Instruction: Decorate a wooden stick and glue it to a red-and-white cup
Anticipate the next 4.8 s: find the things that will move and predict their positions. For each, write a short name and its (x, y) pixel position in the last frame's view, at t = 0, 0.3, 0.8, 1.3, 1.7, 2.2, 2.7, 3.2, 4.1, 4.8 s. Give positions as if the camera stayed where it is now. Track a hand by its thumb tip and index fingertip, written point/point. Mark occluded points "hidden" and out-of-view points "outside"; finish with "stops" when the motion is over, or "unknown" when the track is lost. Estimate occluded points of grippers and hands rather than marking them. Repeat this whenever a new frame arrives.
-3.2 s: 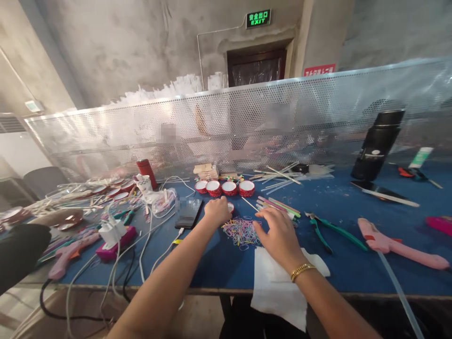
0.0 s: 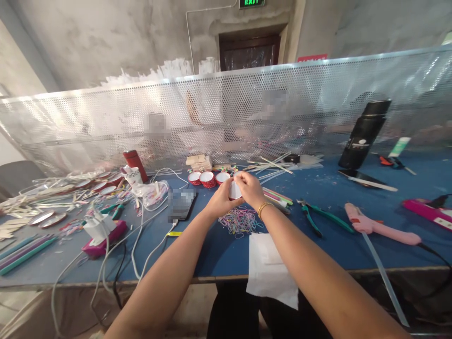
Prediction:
red-rimmed white disc: (234, 189) (234, 190) (235, 189) (230, 189) (228, 190) (232, 190) (235, 186) (231, 191) (221, 186) (223, 186)
left hand: (244, 199)/(238, 178) (241, 199)/(235, 177) (241, 198)/(236, 179) (236, 189)/(232, 181) (228, 183)/(229, 183) (224, 186)/(221, 190) (220, 206)/(223, 196) (232, 190)/(231, 183) (218, 184)/(219, 178) (220, 185)/(222, 178)
right hand: (235, 176)/(235, 183) (233, 176)/(235, 185) (235, 176)/(237, 185) (235, 180)/(235, 185) (234, 183)/(234, 186) (239, 185)/(238, 185) (244, 182)/(241, 182) (237, 185)/(234, 182) (241, 173)/(241, 171) (236, 217)/(229, 215)

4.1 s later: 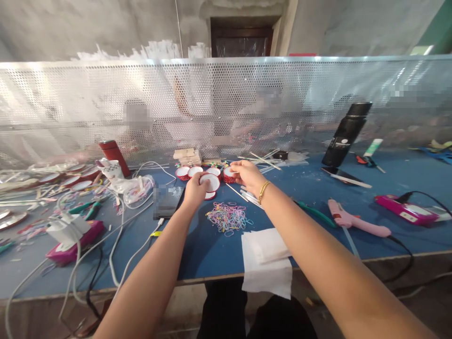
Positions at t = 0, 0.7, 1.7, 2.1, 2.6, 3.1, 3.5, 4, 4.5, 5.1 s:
red-rimmed white disc: (210, 183) (212, 183) (212, 182) (213, 183) (212, 183) (212, 184) (214, 185) (226, 187) stops
pile of colorful rubber bands: (227, 217) (224, 219) (218, 220) (230, 221) (224, 217) (226, 218) stops
left hand: (207, 181)/(208, 174) (209, 182)/(211, 174) (208, 181)/(211, 173) (208, 181)/(212, 173) (208, 181)/(212, 173) (209, 181)/(211, 173) (210, 182)/(214, 177) (170, 169)/(166, 172) unknown
right hand: (231, 170)/(232, 168) (226, 215)/(218, 214) (209, 234)/(211, 206) (228, 203)/(223, 204) (229, 220)/(219, 213) (227, 211)/(220, 208) (228, 184)/(224, 190) (232, 190)/(233, 190) stops

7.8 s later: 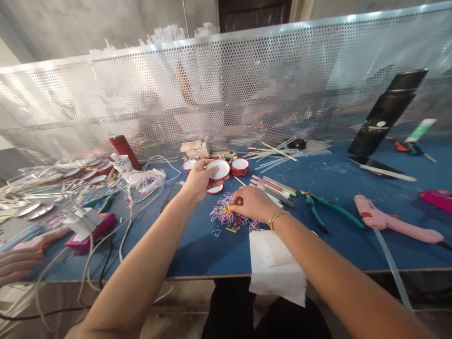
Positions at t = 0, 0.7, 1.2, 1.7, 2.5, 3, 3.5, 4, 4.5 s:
red-rimmed white disc: (218, 169) (217, 178) (224, 181) (228, 182) (227, 177) (228, 178) (230, 183) stops
small rubber band: hidden (232, 200) (238, 184) (237, 185) (233, 185) (236, 187) hidden hidden hidden
left hand: (223, 166)/(220, 161) (217, 176)/(223, 174) (233, 183)/(233, 181) (235, 187)/(231, 188) (233, 182)/(230, 183) (235, 181)/(224, 158) (232, 175)/(222, 173) (234, 176)/(227, 174) (234, 178)/(228, 175)
right hand: (233, 206)/(235, 207) (235, 200)/(235, 201) (240, 187)/(240, 187) (238, 187)/(239, 187) (242, 181)/(238, 180) (230, 193)/(239, 155) (229, 197)/(231, 165) (228, 200)/(230, 169) (229, 200)/(231, 173)

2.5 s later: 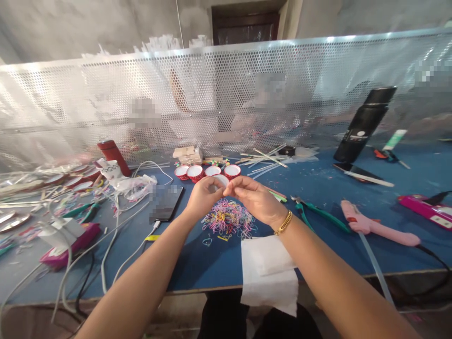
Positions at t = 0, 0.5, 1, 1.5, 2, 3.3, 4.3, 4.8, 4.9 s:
red-rimmed white disc: (220, 184) (220, 185) (222, 190) (221, 190) (222, 193) (224, 189) (225, 192) stops
left hand: (226, 189)/(222, 191) (227, 188)/(217, 165) (224, 183)/(215, 181) (226, 183)/(219, 181) (226, 185)/(221, 182) (226, 181)/(221, 180) (229, 183)/(223, 182) stops
right hand: (234, 189)/(230, 188) (222, 201)/(231, 162) (221, 205)/(223, 172) (220, 207)/(222, 177) (221, 208)/(223, 180) (225, 193)/(228, 182) (236, 181)/(237, 185) (231, 185)/(233, 189) (231, 184)/(233, 188)

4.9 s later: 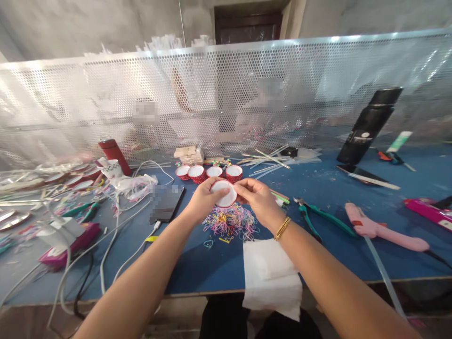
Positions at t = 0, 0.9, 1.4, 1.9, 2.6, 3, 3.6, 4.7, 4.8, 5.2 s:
small rubber band: hidden hidden hidden hidden (228, 208) (230, 203) (229, 202) (230, 192) stops
left hand: (233, 188)/(228, 184) (221, 188)/(219, 186) (227, 191)/(227, 190) (221, 189)/(223, 189) (220, 189)/(224, 189) (219, 189)/(224, 190) (219, 187)/(224, 187) (231, 196)/(230, 193) (229, 195)/(230, 195) (223, 191)/(222, 195)
right hand: (233, 185)/(235, 189) (241, 202)/(242, 206) (237, 195)/(239, 200) (239, 196)/(240, 202) (229, 208)/(230, 208) (233, 204)/(232, 206) (231, 203)/(230, 205) (230, 193)/(231, 198) stops

